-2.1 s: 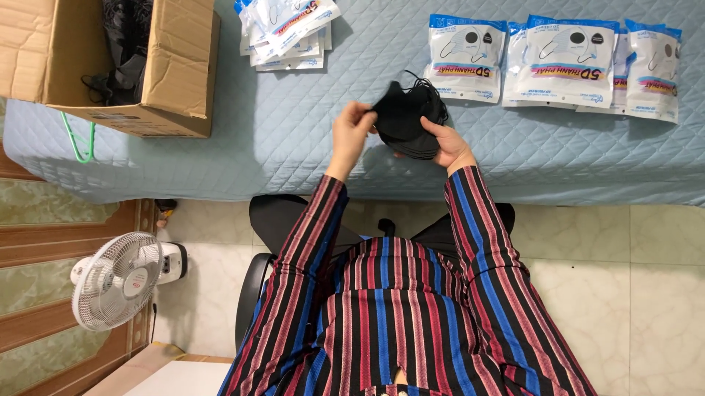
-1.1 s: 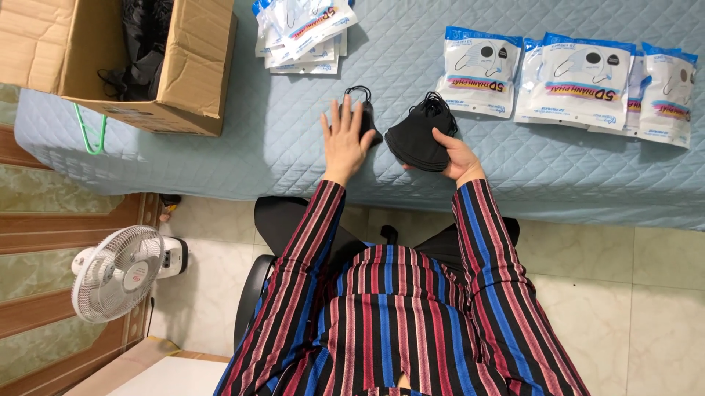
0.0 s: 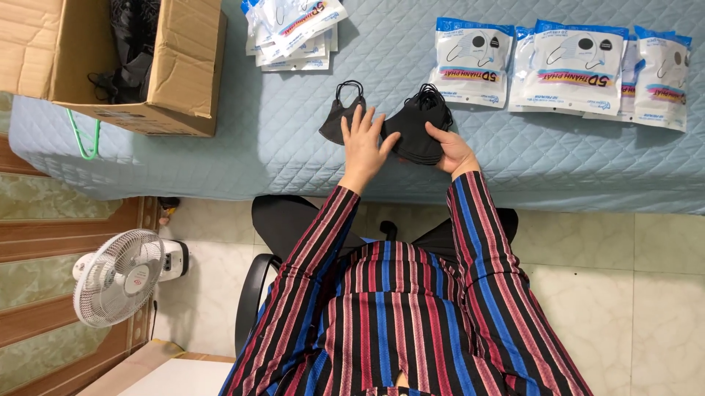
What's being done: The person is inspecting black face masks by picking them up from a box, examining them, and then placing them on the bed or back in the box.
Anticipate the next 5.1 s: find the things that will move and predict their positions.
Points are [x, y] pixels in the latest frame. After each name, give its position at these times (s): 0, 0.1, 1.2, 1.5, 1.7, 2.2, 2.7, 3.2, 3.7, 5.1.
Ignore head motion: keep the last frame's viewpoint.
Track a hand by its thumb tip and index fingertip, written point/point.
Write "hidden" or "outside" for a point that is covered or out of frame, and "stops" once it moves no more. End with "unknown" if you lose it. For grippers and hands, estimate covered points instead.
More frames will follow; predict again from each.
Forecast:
left hand: [400, 133]/[384, 115] [401, 132]/[386, 114] [328, 122]/[325, 115] [329, 126]/[326, 117] [328, 126]/[325, 117] [327, 125]/[311, 111] [378, 125]/[364, 96] [375, 120]/[364, 96] [399, 129]/[389, 114] [325, 122]/[324, 112]

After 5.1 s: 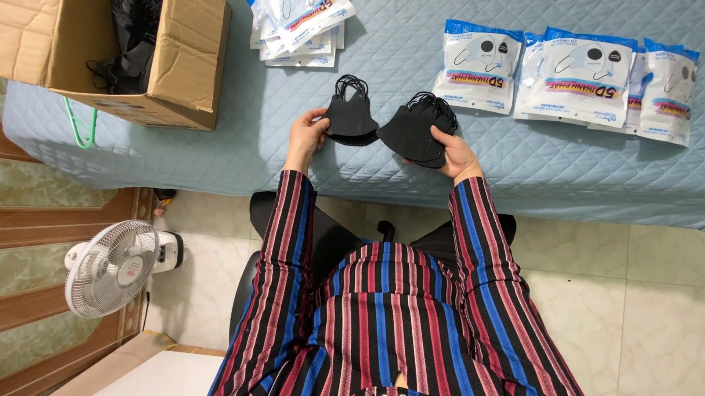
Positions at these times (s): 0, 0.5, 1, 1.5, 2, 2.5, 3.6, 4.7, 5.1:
black face mask: hidden hidden hidden hidden hidden [398, 118] [350, 119] stops
left hand: [328, 120]/[326, 110] [329, 126]/[330, 113] [358, 113]/[353, 88] [374, 122]/[366, 96] [378, 124]/[372, 112] [386, 128]/[383, 125] [327, 123]/[325, 113] stops

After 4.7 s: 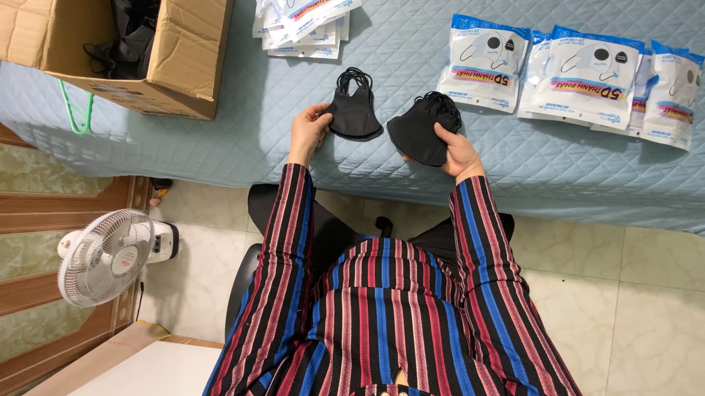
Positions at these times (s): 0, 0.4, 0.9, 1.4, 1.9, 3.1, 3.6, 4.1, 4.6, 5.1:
left hand: [330, 115]/[327, 104] [330, 115]/[328, 105] [329, 115]/[328, 105] [320, 105]/[325, 102] [320, 107]/[323, 102] [318, 112]/[319, 101] [319, 113]/[320, 102] [336, 115]/[337, 105] [406, 140]/[393, 118] [405, 140]/[392, 121]

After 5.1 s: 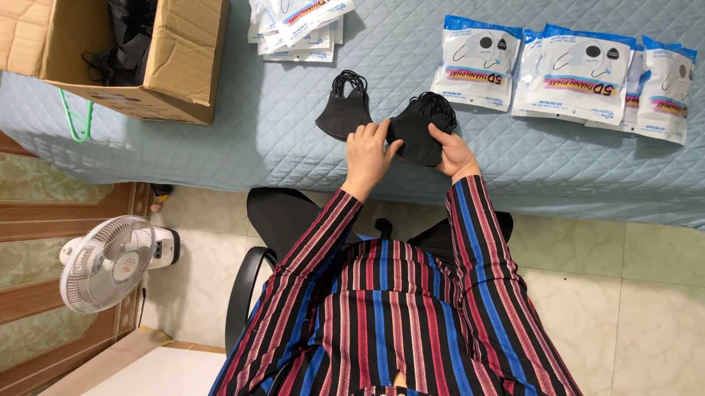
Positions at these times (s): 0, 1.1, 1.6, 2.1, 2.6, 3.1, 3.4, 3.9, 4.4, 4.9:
black face mask: hidden [354, 93] [347, 114] stops
left hand: [400, 141]/[387, 121] [328, 96]/[327, 88] [323, 116]/[323, 108] [323, 119]/[322, 110] [324, 114]/[322, 107] [354, 107]/[343, 84] [371, 117]/[357, 90] stops

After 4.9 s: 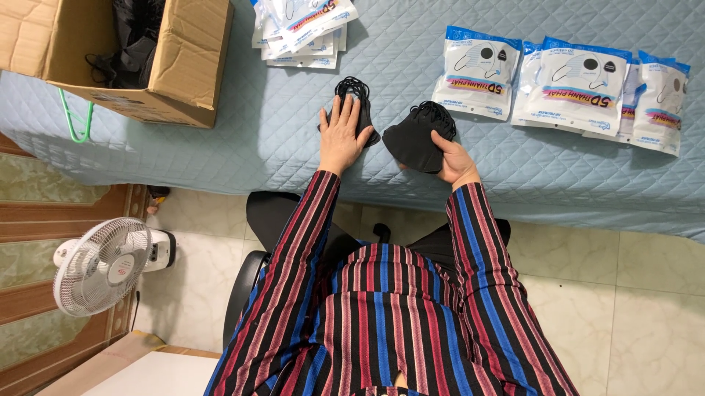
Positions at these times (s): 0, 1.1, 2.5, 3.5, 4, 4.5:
left hand: [373, 127]/[359, 99] [394, 146]/[382, 132] [328, 126]/[328, 114] [331, 118]/[320, 101] [374, 126]/[361, 99] [373, 121]/[361, 97]

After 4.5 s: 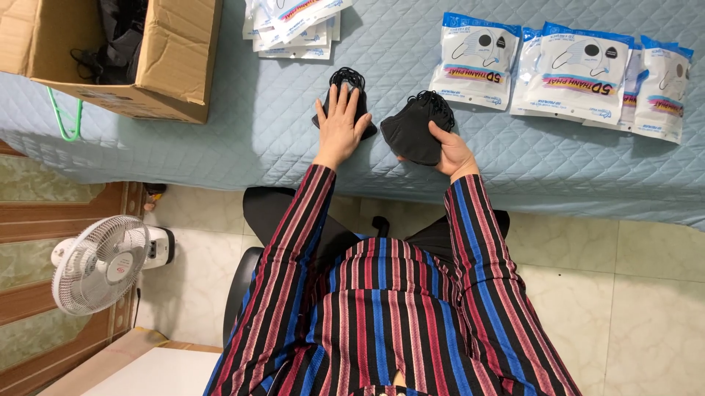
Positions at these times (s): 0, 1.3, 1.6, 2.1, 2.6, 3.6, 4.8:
black face mask: hidden hidden [407, 119] [400, 126] [400, 128] [345, 111] [347, 110]
left hand: [370, 113]/[357, 88] [397, 142]/[391, 123] [394, 139]/[390, 132] [371, 125]/[375, 117] [368, 127]/[372, 119] [318, 115]/[318, 105] [333, 113]/[326, 101]

